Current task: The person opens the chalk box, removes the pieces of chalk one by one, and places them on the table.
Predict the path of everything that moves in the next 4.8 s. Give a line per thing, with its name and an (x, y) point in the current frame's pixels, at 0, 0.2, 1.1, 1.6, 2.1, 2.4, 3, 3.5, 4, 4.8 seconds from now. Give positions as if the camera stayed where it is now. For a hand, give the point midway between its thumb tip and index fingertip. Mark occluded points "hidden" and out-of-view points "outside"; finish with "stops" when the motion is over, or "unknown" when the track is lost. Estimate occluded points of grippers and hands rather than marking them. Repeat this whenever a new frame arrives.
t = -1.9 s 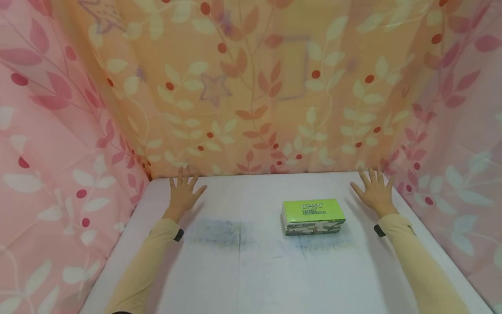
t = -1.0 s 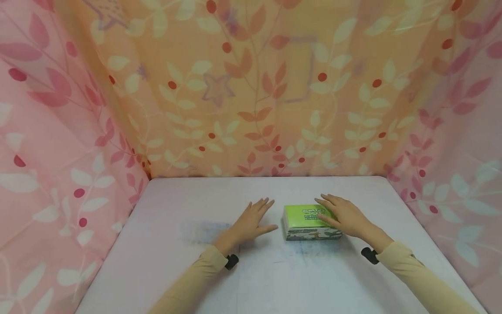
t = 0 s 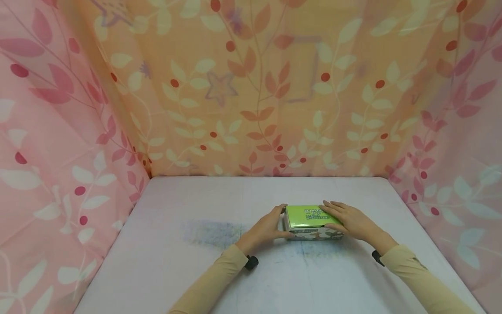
left hand: (290, 221) (290, 221) (289, 221) (289, 222) (290, 222) (291, 218) (292, 211) (284, 221) (283, 224) (291, 205)
right hand: (324, 218) (324, 217) (328, 191) (332, 183) (329, 194) (338, 194) (337, 210) (354, 219) unknown

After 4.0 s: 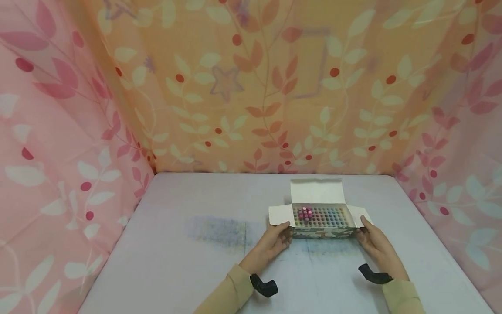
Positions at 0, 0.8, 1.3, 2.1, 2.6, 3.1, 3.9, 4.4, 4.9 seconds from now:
magenta chalk stick: hidden hidden hidden hidden hidden (309, 207) (295, 204) (267, 216) (254, 233)
left hand: (289, 222) (297, 203) (308, 207) (310, 209) (311, 208) (310, 203) (291, 198) (264, 207) (253, 222)

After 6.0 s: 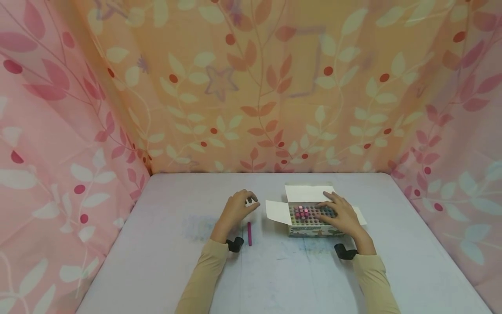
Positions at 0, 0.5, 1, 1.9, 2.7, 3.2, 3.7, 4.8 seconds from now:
light pink chalk stick: hidden hidden hidden hidden (307, 206) (297, 203) (271, 208) (245, 233)
left hand: (257, 204) (275, 191) (297, 206) (307, 211) (309, 204) (295, 197) (266, 198) (244, 221)

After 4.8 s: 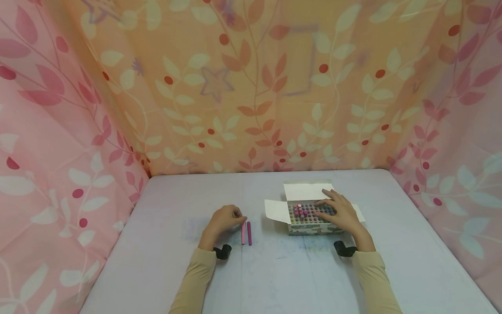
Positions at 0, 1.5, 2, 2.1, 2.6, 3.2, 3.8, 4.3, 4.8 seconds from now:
dark magenta chalk stick: hidden hidden hidden hidden hidden hidden (303, 210) (290, 211) (267, 209)
left hand: (243, 221) (273, 199) (293, 208) (295, 209) (305, 214) (306, 212) (305, 205) (288, 205) (264, 204)

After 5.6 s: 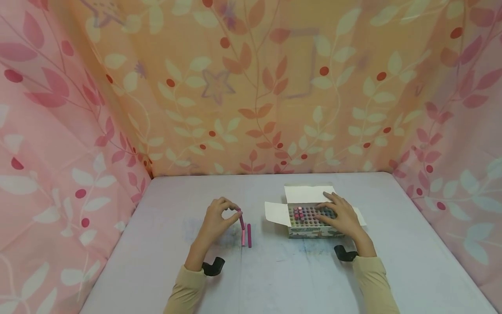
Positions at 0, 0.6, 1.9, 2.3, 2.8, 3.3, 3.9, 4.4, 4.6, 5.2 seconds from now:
dark magenta chalk stick: (242, 221) (235, 234) stops
left hand: (239, 214) (235, 224) (240, 218) (253, 206) (283, 206) (298, 208) (300, 209) (300, 209) (301, 207) (298, 198)

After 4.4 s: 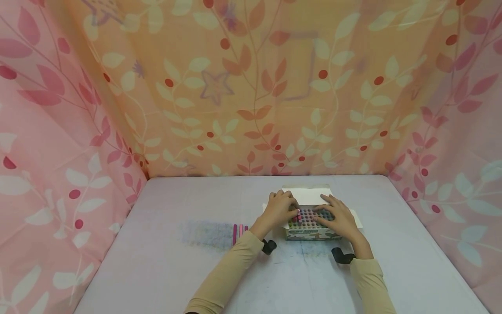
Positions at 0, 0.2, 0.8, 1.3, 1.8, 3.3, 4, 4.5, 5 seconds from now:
salmon pink chalk stick: hidden (298, 211) (296, 208) (276, 214) (251, 222) (231, 236) stops
left hand: (298, 211) (299, 209) (296, 200) (274, 204) (247, 212) (229, 224) (258, 205) (281, 210) (293, 213)

